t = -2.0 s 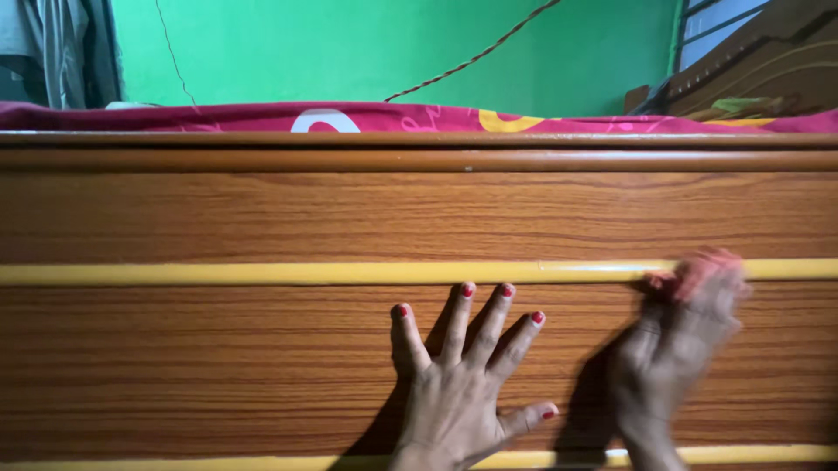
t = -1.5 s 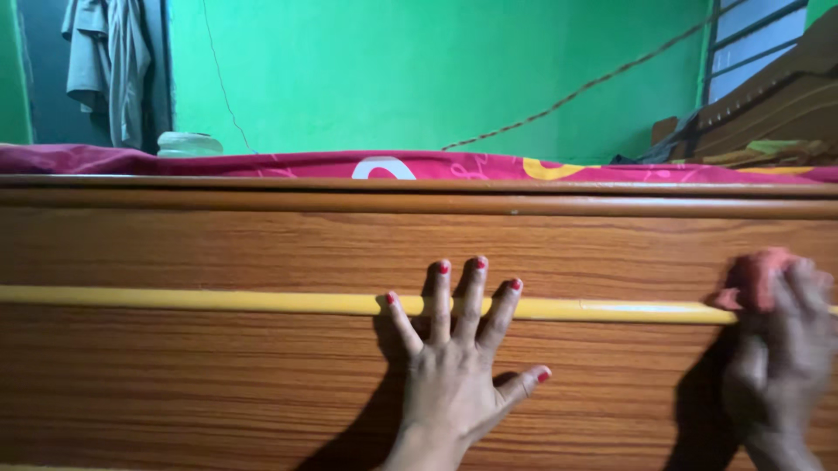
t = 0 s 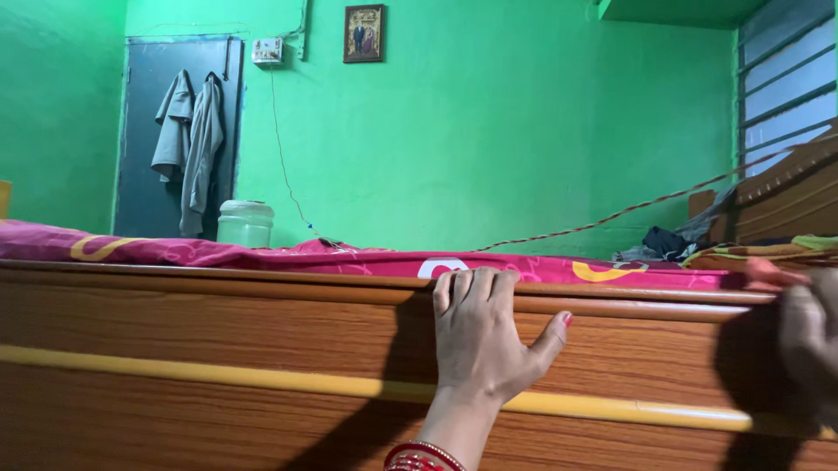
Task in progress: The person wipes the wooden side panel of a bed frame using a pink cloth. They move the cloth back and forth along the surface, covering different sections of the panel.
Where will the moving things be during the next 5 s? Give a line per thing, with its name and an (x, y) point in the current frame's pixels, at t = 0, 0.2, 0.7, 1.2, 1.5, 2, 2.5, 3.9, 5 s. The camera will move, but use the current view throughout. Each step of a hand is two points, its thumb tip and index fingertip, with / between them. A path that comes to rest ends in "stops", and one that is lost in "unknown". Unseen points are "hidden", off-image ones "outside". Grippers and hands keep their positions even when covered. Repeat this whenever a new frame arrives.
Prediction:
pink cloth: (773, 275) (552, 267) (766, 272) (558, 265) (794, 269) (557, 262) (591, 265) (756, 320) (536, 363)
left hand: (564, 318)/(513, 285) (577, 321)/(511, 277) (564, 311)/(503, 279) (552, 304)/(504, 277) (567, 304)/(511, 276) (562, 300)/(518, 281) (574, 311)/(515, 274) (546, 324)/(482, 276) (542, 318)/(482, 274)
right hand: (738, 320)/(747, 295) (569, 295)/(575, 278) (706, 298)/(719, 298) (581, 289)/(590, 279) (713, 289)/(721, 287) (581, 295)/(582, 276) (596, 279)/(604, 274) (706, 372)/(738, 314) (505, 432)/(504, 375)

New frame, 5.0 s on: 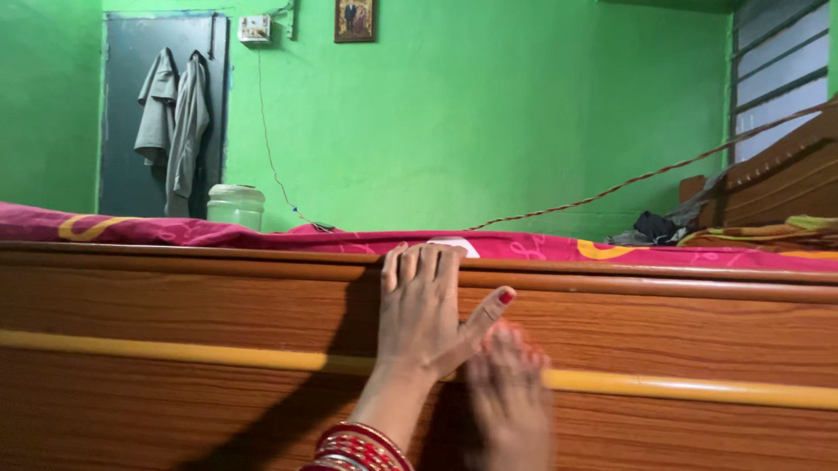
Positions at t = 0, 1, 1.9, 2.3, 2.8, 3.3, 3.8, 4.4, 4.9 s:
pink cloth: (511, 343) (365, 348) (621, 246) (509, 249) (665, 255) (513, 256) (516, 250) (512, 262) (523, 259)
left hand: (510, 297)/(457, 255) (507, 295)/(457, 245) (520, 305)/(464, 259) (510, 291)/(468, 260) (525, 300)/(467, 260) (532, 306)/(470, 257) (531, 269)/(472, 261) (516, 278)/(466, 266) (544, 306)/(484, 253)
right hand: (478, 409)/(479, 354) (416, 404)/(407, 366) (621, 277)/(610, 252) (523, 293)/(516, 263) (679, 276)/(676, 276) (515, 258)/(531, 265) (518, 253)/(530, 254) (517, 267)/(529, 267) (527, 264)/(541, 269)

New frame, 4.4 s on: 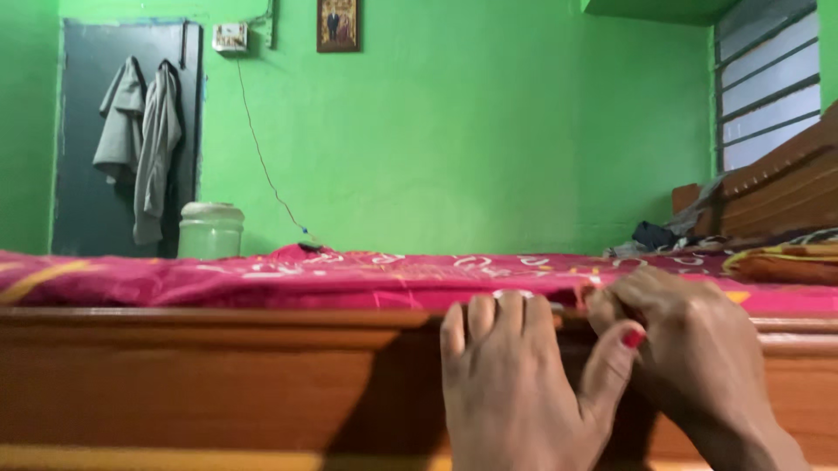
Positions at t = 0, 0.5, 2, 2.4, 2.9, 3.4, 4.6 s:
pink cloth: (587, 296) (610, 295) (642, 289) (770, 274) (687, 371) (613, 369) (822, 408)
left hand: (638, 335)/(538, 310) (682, 375)/(556, 290) (610, 371)/(512, 305) (620, 383)/(507, 302) (577, 429)/(520, 327) outside/(523, 363) outside/(510, 357)
right hand: (597, 304)/(609, 301) (619, 302)/(634, 307) (656, 322)/(662, 313) (782, 308)/(773, 293) (706, 451)/(691, 386) (584, 452)/(598, 392) outside/(799, 416)

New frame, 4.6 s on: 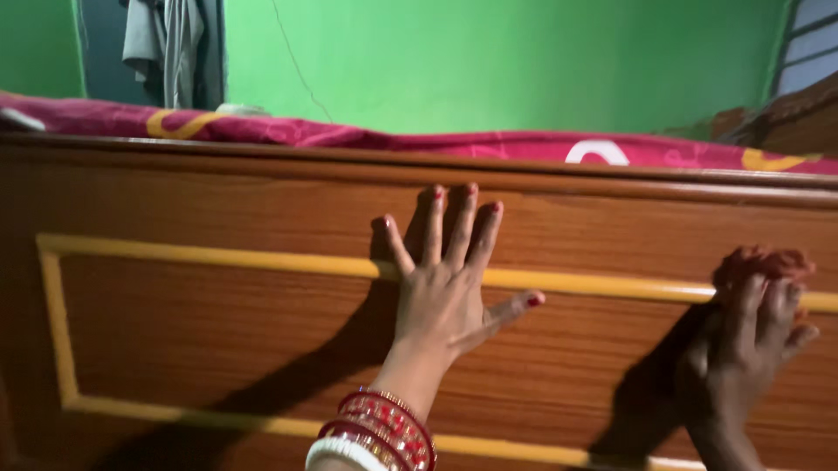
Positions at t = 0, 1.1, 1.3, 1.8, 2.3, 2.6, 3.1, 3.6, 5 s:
pink cloth: (765, 270) (533, 394) (662, 370) (627, 402) (617, 426) (639, 344) (679, 342) (697, 338) (543, 408)
left hand: (537, 304)/(495, 202) (526, 401)/(509, 320) (524, 416)/(504, 339) (513, 403)/(510, 348) (517, 401)/(515, 344) (517, 398)/(514, 343) (520, 399)/(518, 344) (520, 400)/(517, 345) (490, 395)/(459, 318)
right hand: (689, 320)/(742, 275) (515, 460)/(524, 406) (598, 414)/(635, 375) (584, 458)/(606, 406) outside/(601, 427) (588, 413)/(620, 370) (607, 400)/(646, 360) (620, 390)/(660, 353) (513, 463)/(531, 406)

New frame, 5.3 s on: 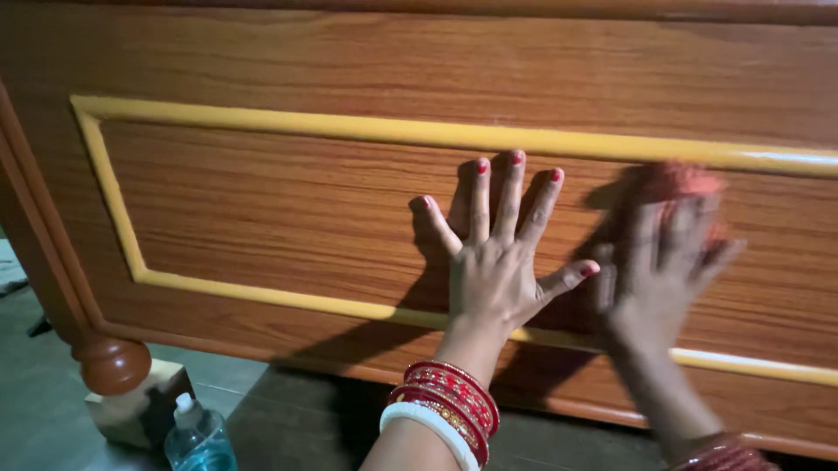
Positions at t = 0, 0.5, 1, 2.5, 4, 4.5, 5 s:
pink cloth: (685, 187) (700, 184) (728, 221) (683, 271) (733, 223) (710, 229) outside
left hand: (594, 274)/(555, 174) (594, 277)/(553, 173) (594, 279)/(554, 174) (579, 275)/(539, 171) (707, 240)/(698, 125) (706, 231)/(700, 125) (715, 231)/(706, 127)
right hand: (601, 263)/(647, 211) (600, 257)/(647, 204) (629, 285)/(674, 235) (626, 308)/(663, 252) (671, 277)/(718, 223) (654, 277)/(694, 222) (743, 261)/(819, 214)

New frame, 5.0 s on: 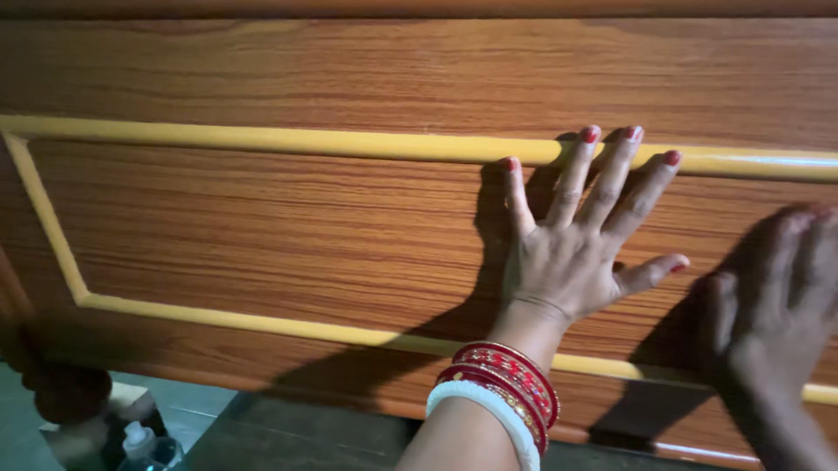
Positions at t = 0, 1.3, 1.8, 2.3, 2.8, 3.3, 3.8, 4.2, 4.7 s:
pink cloth: (812, 215) (815, 269) (786, 197) (749, 195) (658, 193) (568, 192) (551, 214) (709, 305) (788, 392)
left hand: (689, 264)/(671, 160) (680, 257)/(664, 159) (675, 271)/(660, 164) (632, 253)/(620, 136) (548, 221)/(525, 109) (556, 225)/(524, 104) (547, 235)/(511, 111) (568, 270)/(538, 184) (607, 337)/(576, 250)
right hand: (719, 292)/(789, 244) (734, 315)/(794, 260) (721, 248)/(777, 177) (671, 231)/(705, 161) (607, 239)/(611, 172) (538, 244)/(536, 189) (512, 259)/(506, 207) (612, 312)/(649, 268) (693, 343)/(747, 309)

